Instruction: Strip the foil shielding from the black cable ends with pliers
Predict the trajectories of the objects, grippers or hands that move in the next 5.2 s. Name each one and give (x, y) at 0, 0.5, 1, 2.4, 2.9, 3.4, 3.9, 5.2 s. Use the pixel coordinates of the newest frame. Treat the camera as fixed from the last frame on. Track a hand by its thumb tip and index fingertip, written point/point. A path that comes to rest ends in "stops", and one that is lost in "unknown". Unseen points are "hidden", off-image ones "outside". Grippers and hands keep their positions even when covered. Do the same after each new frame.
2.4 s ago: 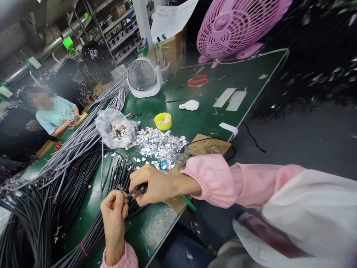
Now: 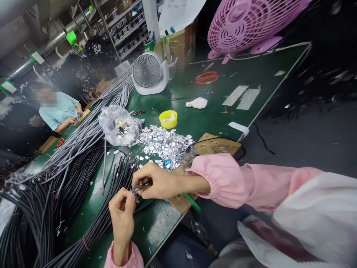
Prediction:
small dark cutting pliers: (143, 184) (140, 176) (142, 184) (143, 184) (142, 184) (143, 182) (143, 183) (140, 182)
black cable: (129, 195) (122, 195) (124, 199) (123, 199) (124, 199) (123, 197) (124, 197) hidden
left hand: (131, 191)/(136, 207) (125, 191)/(128, 196) (126, 198)/(129, 202) (125, 200)/(127, 199) (125, 201)/(126, 196) (128, 199)/(124, 192) (128, 201)/(125, 194) unknown
right hand: (139, 192)/(136, 195) (129, 181)/(126, 180) (131, 190)/(124, 190) (131, 190)/(129, 195) (131, 189)/(126, 193) (131, 188)/(126, 190) (131, 188)/(126, 191) (127, 192)/(125, 190)

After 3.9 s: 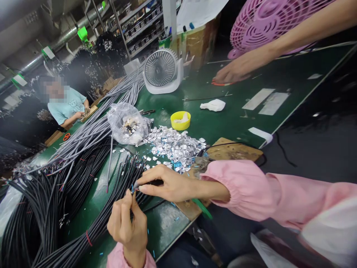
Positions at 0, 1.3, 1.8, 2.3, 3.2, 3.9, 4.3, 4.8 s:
small dark cutting pliers: (152, 183) (147, 182) hidden hidden (146, 172) (148, 170) (150, 168) (166, 147)
black cable: (131, 196) hidden hidden (125, 177) (134, 191) (136, 194) (139, 193) (138, 198)

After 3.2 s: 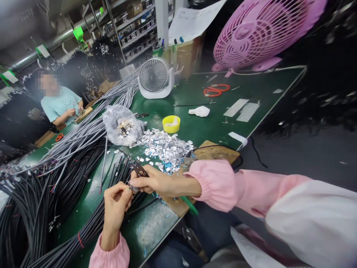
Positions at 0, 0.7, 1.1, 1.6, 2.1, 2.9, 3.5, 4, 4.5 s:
small dark cutting pliers: (139, 170) (141, 169) (143, 167) (158, 147) (143, 170) (146, 180) (149, 163) (149, 165) (147, 196)
black cable: (127, 190) (130, 192) (132, 192) (131, 196) (132, 196) (128, 191) (126, 190) stops
left hand: (130, 187)/(134, 198) (132, 187)/(138, 202) (136, 190)/(136, 200) (137, 194)/(136, 207) (136, 194)/(136, 205) (129, 189)/(134, 201) (128, 187)/(133, 205) (127, 186)/(133, 197) (126, 186)/(131, 196)
right hand: (130, 184)/(139, 187) (132, 184)/(136, 185) (133, 183)/(139, 182) (140, 156)/(150, 162) (133, 185)/(142, 189) (136, 182)/(138, 187) (136, 166)/(142, 173) (135, 166)/(137, 169) (137, 187)/(134, 190)

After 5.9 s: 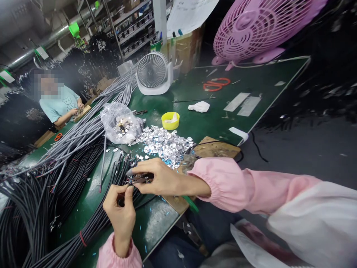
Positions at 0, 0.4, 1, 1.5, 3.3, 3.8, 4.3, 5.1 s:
small dark cutting pliers: (143, 178) (143, 180) (143, 178) (144, 187) hidden (143, 199) (163, 117) (152, 112)
left hand: (128, 186)/(131, 195) (130, 186)/(132, 194) (125, 184)/(130, 188) (127, 184)/(131, 188) (131, 193)/(131, 178) (123, 181)/(126, 177) (121, 179)/(122, 178) (129, 177)/(129, 172)
right hand: (135, 183)/(127, 177) (137, 182)/(135, 186) (135, 180)/(132, 175) (142, 178)/(131, 179) unknown

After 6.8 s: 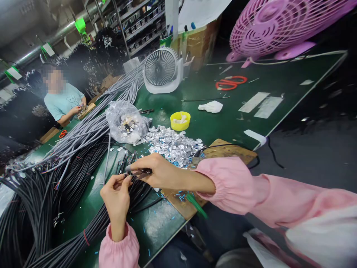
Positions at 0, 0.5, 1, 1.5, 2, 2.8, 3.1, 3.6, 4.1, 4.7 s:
small dark cutting pliers: (142, 172) (141, 177) (140, 177) (130, 172) (134, 170) (138, 171) (139, 173) (139, 176) (137, 176) (139, 173)
left hand: (129, 176)/(129, 178) (126, 177)/(128, 181) (126, 176)/(123, 170) (125, 178)/(128, 173) (130, 179)/(130, 179) (132, 178)/(134, 179) (130, 177)/(132, 177) (125, 176)/(128, 178) (121, 175)/(128, 179) (118, 175)/(125, 177)
right hand: (137, 173)/(129, 176) (136, 175)/(122, 167) (137, 171)/(130, 172) (126, 173)/(126, 166) (126, 175)/(125, 166) (135, 173)/(128, 175) (134, 171)/(125, 169) (131, 176)/(121, 168) stops

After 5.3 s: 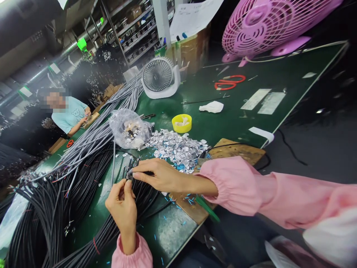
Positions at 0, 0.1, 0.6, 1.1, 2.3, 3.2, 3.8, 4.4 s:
small dark cutting pliers: (144, 173) (145, 173) (145, 174) (145, 176) (144, 174) (146, 163) (144, 176) (142, 165)
black cable: (126, 182) (127, 183) (126, 183) (131, 188) (134, 184) (130, 179) (133, 185) (135, 189)
left hand: (128, 181)/(134, 189) (128, 181)/(135, 190) (129, 179)/(135, 188) (131, 183)/(136, 204) (137, 181)/(143, 195) (134, 178)/(136, 176) (139, 183)/(143, 192) (139, 185)/(139, 197)
right hand: (133, 174)/(129, 175) (132, 173)/(129, 175) (134, 176)/(131, 178) (135, 182)/(132, 185) (138, 179)/(137, 180) (138, 167)/(138, 170) (141, 179)/(139, 180) (139, 178)/(143, 180)

